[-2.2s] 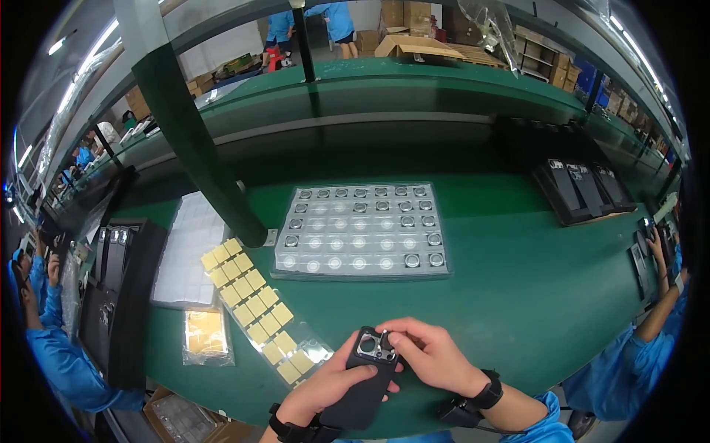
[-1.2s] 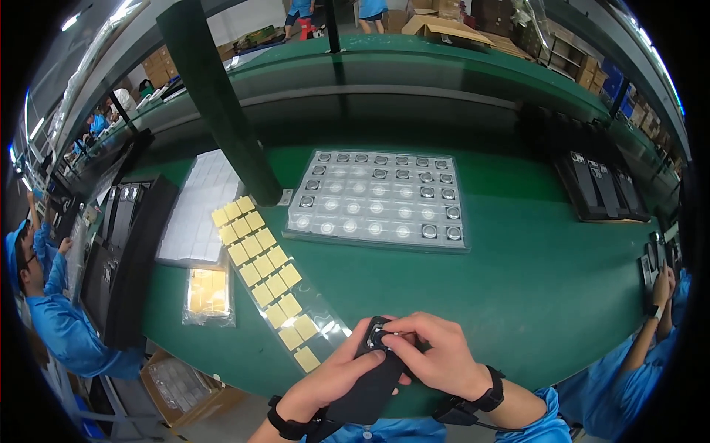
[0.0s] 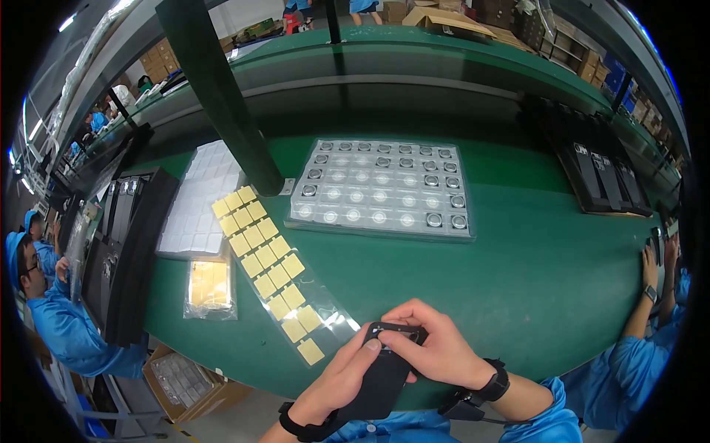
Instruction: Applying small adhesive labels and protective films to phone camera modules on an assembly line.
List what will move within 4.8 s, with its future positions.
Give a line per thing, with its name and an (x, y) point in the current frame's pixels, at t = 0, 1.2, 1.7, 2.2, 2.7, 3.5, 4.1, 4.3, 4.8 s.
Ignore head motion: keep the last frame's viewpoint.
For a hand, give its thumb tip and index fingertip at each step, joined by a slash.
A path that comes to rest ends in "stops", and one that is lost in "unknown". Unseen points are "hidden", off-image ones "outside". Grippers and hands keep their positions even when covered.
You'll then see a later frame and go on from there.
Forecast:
phone back cover: (383, 371) (314, 403) (273, 316) (276, 318) (274, 319) (302, 400) (306, 415) (300, 418) (303, 408)
yellow protective film tab: (293, 265) (293, 265) (293, 265) (293, 265) (293, 276) (297, 380) (298, 399) (299, 397) (300, 381)
left hand: (377, 340)/(397, 327) (302, 379)/(316, 359) (256, 288)/(272, 273) (261, 288)/(273, 276) (261, 290)/(274, 276) (271, 365)/(311, 344) (280, 387)/(301, 361) (306, 405)/(311, 368) (309, 392)/(313, 364)
right hand: (384, 340)/(384, 324) (337, 346)/(332, 341) (298, 260)/(288, 245) (304, 262)/(303, 252) (308, 277)/(307, 272) (316, 371)/(311, 359) (321, 389)/(312, 387) (320, 389)/(313, 387) (312, 375)/(312, 371)

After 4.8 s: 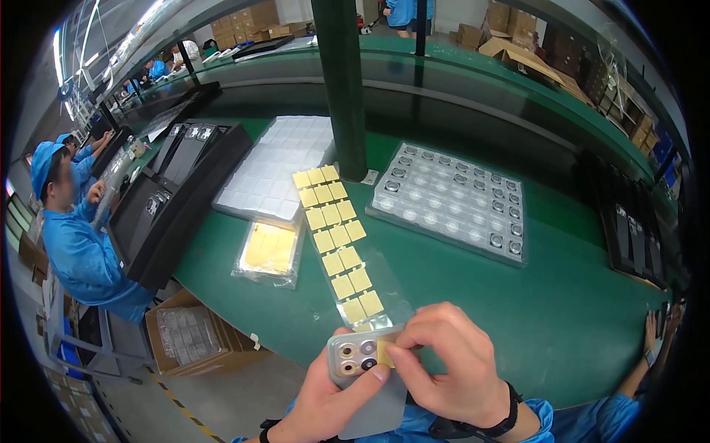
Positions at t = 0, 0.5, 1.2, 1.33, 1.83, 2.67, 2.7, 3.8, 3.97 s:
phone back cover: (369, 383) (369, 390) (360, 388) (360, 386) (360, 378) (350, 395) (352, 397) (354, 397) (305, 387)
yellow protective film tab: (385, 353) (389, 359) (375, 353) (371, 351) (372, 341) (362, 361) (364, 363) (386, 370) (326, 361)
left hand: (384, 366)/(389, 342) (386, 379)/(397, 352) (360, 362)/(380, 347) (343, 345)/(365, 334) (332, 330)/(369, 327) (366, 373)/(359, 357) (365, 374)/(358, 359) (345, 391)/(367, 357) (271, 373)/(306, 357)
right hand: (392, 349)/(403, 343) (396, 337)/(405, 330) (388, 334)/(379, 349) (381, 341)/(377, 349) (362, 360)/(373, 341) (368, 355)/(371, 343) (371, 356)/(374, 340) (402, 344)/(391, 353) (405, 323)/(392, 341)

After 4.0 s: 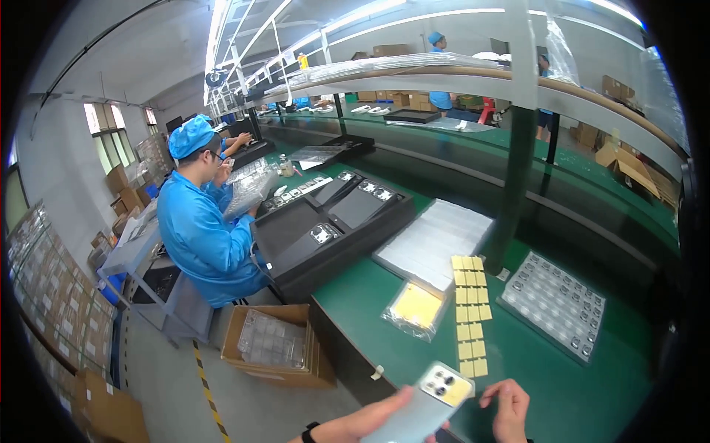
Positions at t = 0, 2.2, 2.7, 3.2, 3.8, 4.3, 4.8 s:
left hand: (409, 393)/(435, 390) (433, 369)/(433, 364) unknown
right hand: (508, 383)/(492, 395) (615, 389)/(615, 388) (608, 371)/(605, 371) (620, 370)/(610, 372) (617, 382)/(603, 385) (611, 380)/(594, 387) (608, 382)/(593, 388)

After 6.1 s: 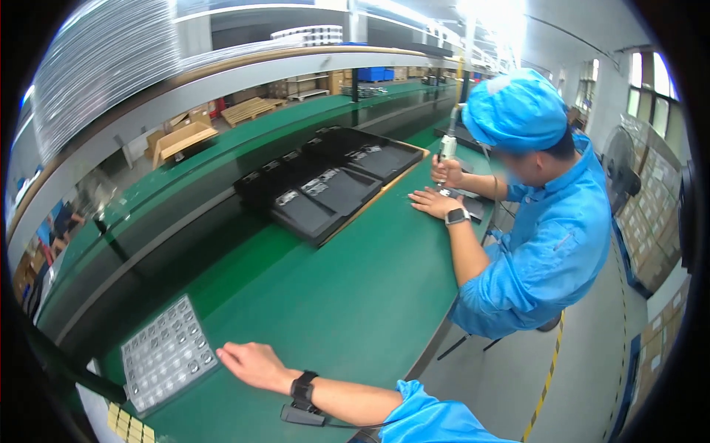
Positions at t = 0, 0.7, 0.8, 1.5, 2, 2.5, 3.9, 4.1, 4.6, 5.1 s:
right hand: (220, 352)/(232, 359) (219, 362)/(227, 365) (227, 354)/(229, 356) (233, 333)/(244, 344) (229, 339)/(240, 349) (231, 337)/(241, 347) (247, 323)/(256, 333) (244, 321)/(254, 332) (260, 322)/(270, 338) (249, 330)/(254, 342)

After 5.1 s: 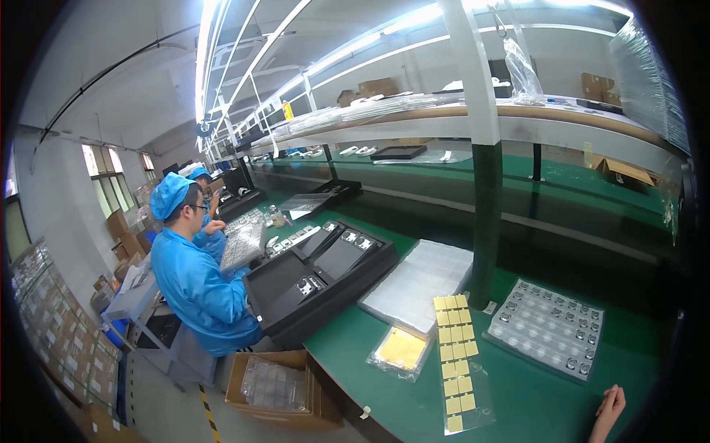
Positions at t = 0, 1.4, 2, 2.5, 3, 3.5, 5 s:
left hand: outside outside outside outside outside outside (510, 430)/(519, 412)
right hand: (615, 386)/(604, 395) (626, 385)/(614, 396) (606, 386)/(596, 393) (607, 384)/(598, 390) (603, 381)/(593, 394) (601, 384)/(593, 392) (576, 374)/(578, 367)

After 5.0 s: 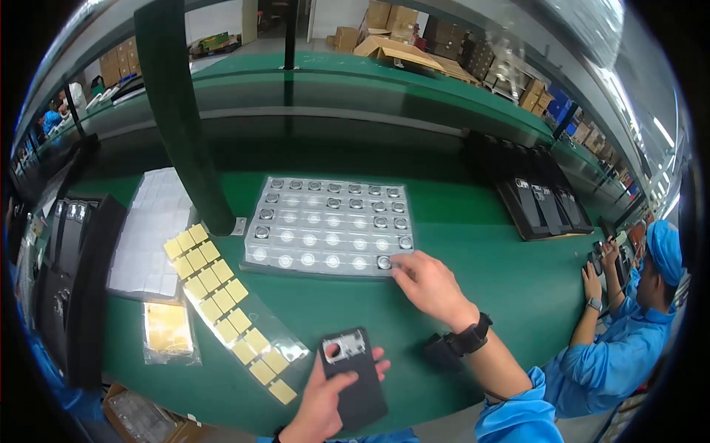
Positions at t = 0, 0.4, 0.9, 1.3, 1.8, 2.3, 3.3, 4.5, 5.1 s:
phone back cover: (354, 379) (377, 399) (311, 379) (308, 376) (319, 391) (316, 391) (323, 390) (298, 401) (260, 381)
small camera lens insert: (384, 262) (386, 266) (321, 344) (290, 352) (319, 367) (308, 367) (313, 372) hidden hidden
left hand: (355, 370)/(351, 339) (368, 383)/(370, 352) (301, 366)/(295, 333) (305, 358)/(293, 332) (326, 379)/(319, 347) (323, 378)/(317, 344) (309, 374)/(331, 361) (299, 415)/(248, 381) (223, 369)/(236, 348)
right hand: (400, 272)/(397, 260) (393, 282)/(391, 271) (328, 337)/(312, 331) (316, 364)/(306, 348) (335, 366)/(319, 358) (318, 364)/(320, 359) (319, 369)/(318, 359) (315, 389)/(299, 388) (283, 357)/(270, 341)

